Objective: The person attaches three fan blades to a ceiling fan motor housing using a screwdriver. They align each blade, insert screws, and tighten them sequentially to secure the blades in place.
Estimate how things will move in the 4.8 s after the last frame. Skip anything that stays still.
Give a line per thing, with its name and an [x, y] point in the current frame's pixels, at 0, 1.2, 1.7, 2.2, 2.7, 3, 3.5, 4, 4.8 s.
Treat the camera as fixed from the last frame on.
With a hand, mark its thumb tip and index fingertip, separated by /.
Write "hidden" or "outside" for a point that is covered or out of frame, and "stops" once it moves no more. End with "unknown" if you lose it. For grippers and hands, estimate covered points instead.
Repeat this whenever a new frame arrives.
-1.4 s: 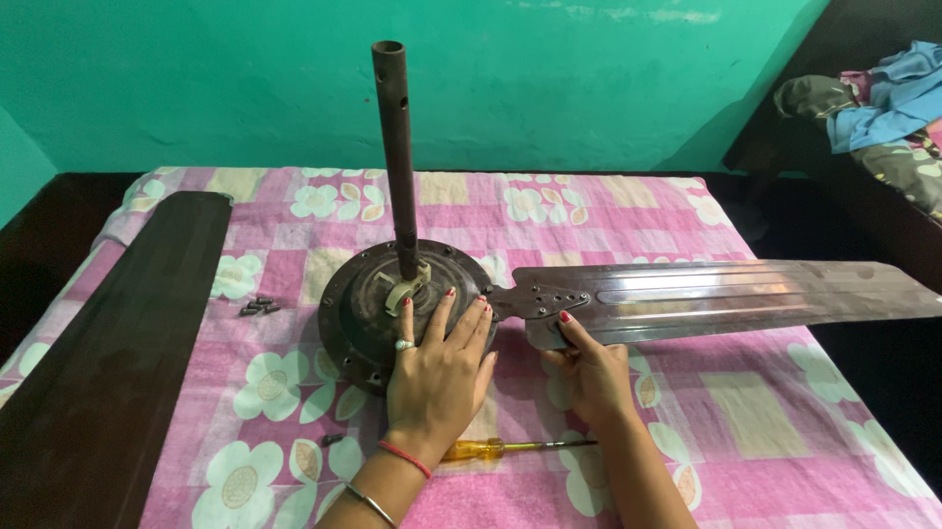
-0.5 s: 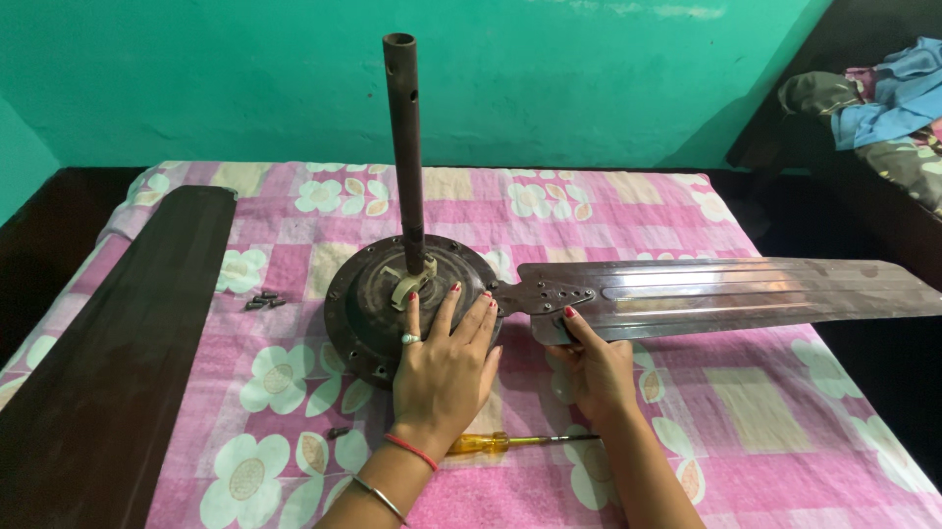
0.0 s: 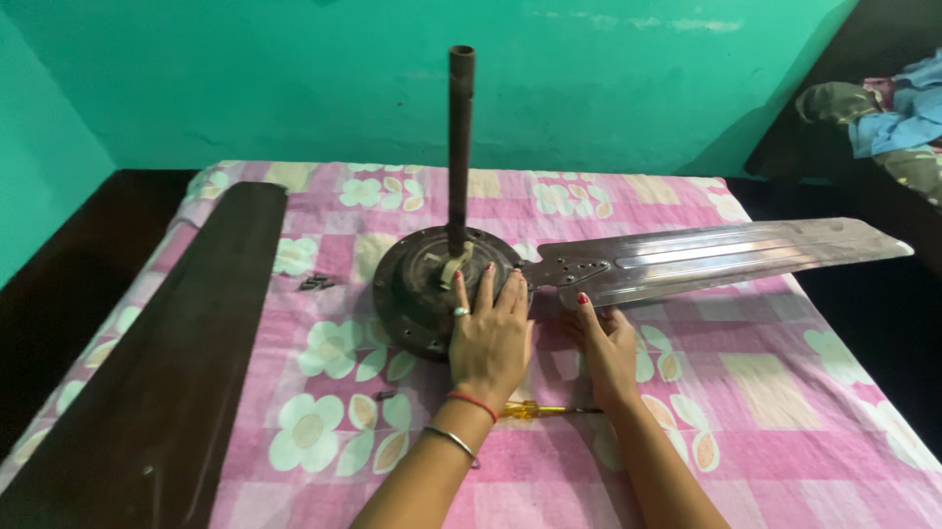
left hand: [536, 322]/[524, 274] [397, 300]/[380, 329] [495, 419]/[479, 395] [503, 384]/[487, 363] [523, 332]/[517, 263] stops
right hand: [585, 300]/[577, 299] [435, 366]/[416, 351] [569, 317]/[570, 299] [581, 269]/[570, 258] [571, 298]/[553, 268] [577, 309]/[545, 275] [574, 311]/[546, 276] [577, 312]/[545, 276] [580, 320]/[571, 275]

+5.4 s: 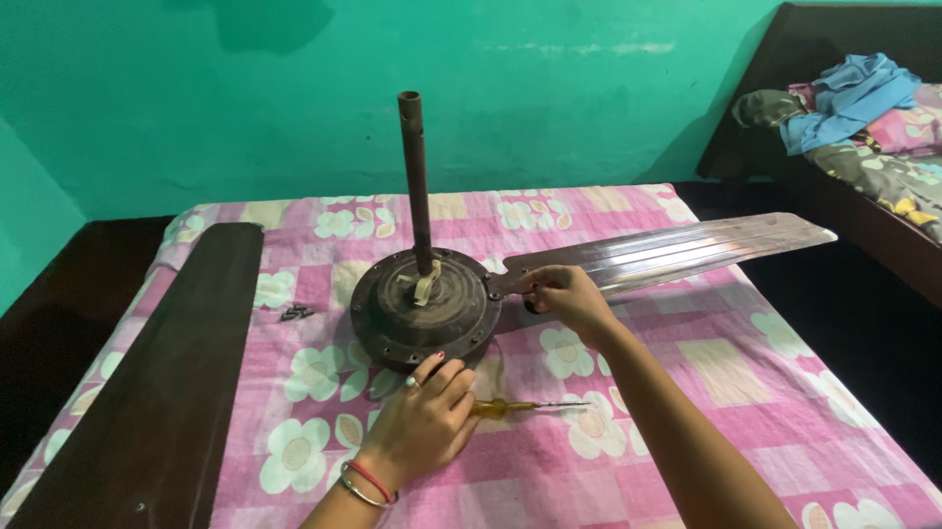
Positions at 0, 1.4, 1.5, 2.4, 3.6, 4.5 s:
yellow-handled screwdriver: [523, 407] [512, 400] [511, 401] [419, 300] [497, 211] [507, 202]
small dark screw: [527, 298] [491, 293] [492, 294] [491, 299] [492, 296] hidden
left hand: [476, 424]/[465, 398] [471, 420]/[466, 404] [472, 422]/[466, 401] [412, 297]/[391, 269] [516, 191]/[497, 136] [519, 187]/[521, 123]
right hand: [535, 295]/[518, 282] [498, 294]/[488, 282] [502, 294]/[490, 280] [494, 298]/[492, 283] [494, 299]/[496, 285] [494, 297]/[499, 287]

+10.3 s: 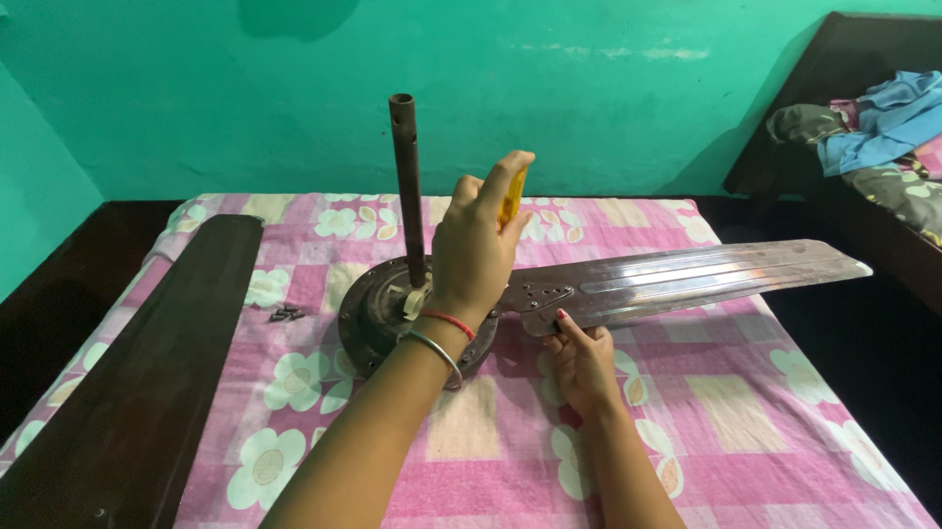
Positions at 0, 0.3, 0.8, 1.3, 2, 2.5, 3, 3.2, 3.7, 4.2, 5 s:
left hand: [524, 218]/[522, 156] [523, 207]/[509, 145] [521, 203]/[513, 149] [519, 200]/[514, 132] [522, 202]/[520, 141] [526, 213]/[509, 154] [526, 207]/[524, 149] [519, 210]/[517, 145] [524, 205]/[510, 149] [528, 206]/[531, 145] [529, 197]/[530, 132]

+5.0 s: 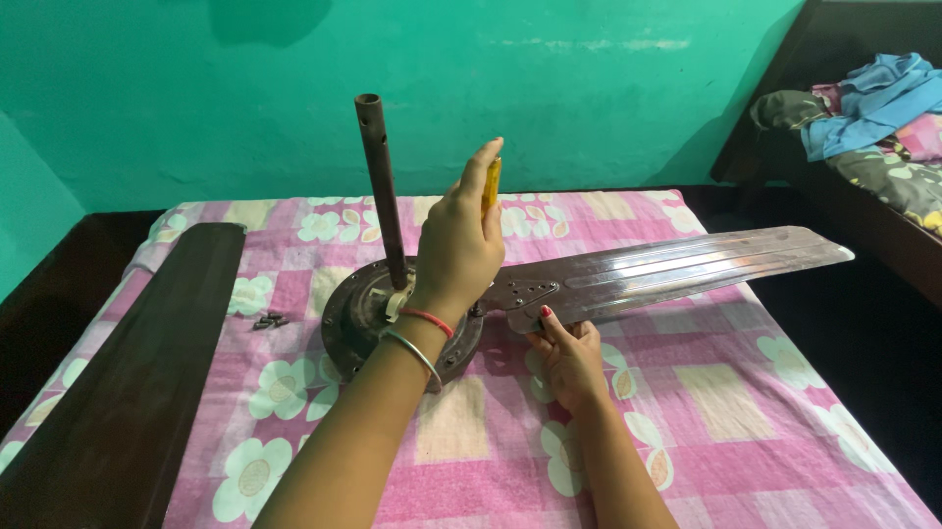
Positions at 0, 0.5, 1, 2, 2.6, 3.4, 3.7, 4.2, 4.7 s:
left hand: [501, 197]/[497, 132] [500, 203]/[498, 149] [497, 205]/[491, 147] [515, 211]/[502, 154] [493, 194]/[489, 138] [501, 197]/[498, 141] [505, 203]/[505, 150] [496, 196]/[494, 139] [500, 200]/[493, 141]

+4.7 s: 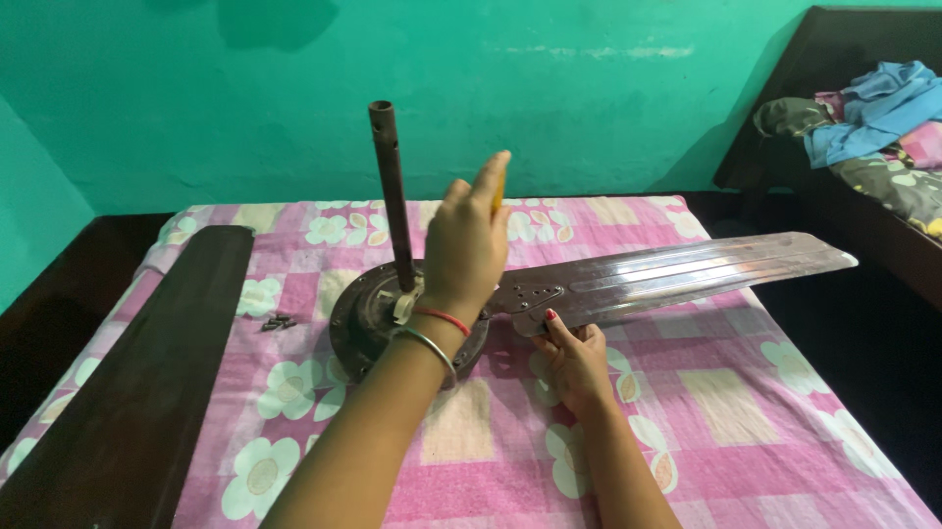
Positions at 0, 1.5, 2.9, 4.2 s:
yellow-handled screwdriver: [496, 210] [480, 229] [460, 222] [470, 431]
left hand: [507, 204]/[501, 146] [498, 223]/[485, 155] [472, 213]/[450, 140] [415, 449]/[405, 437]
right hand: [553, 313]/[549, 309] [554, 312]/[550, 310] [556, 313]/[556, 310] [539, 321]/[528, 326]

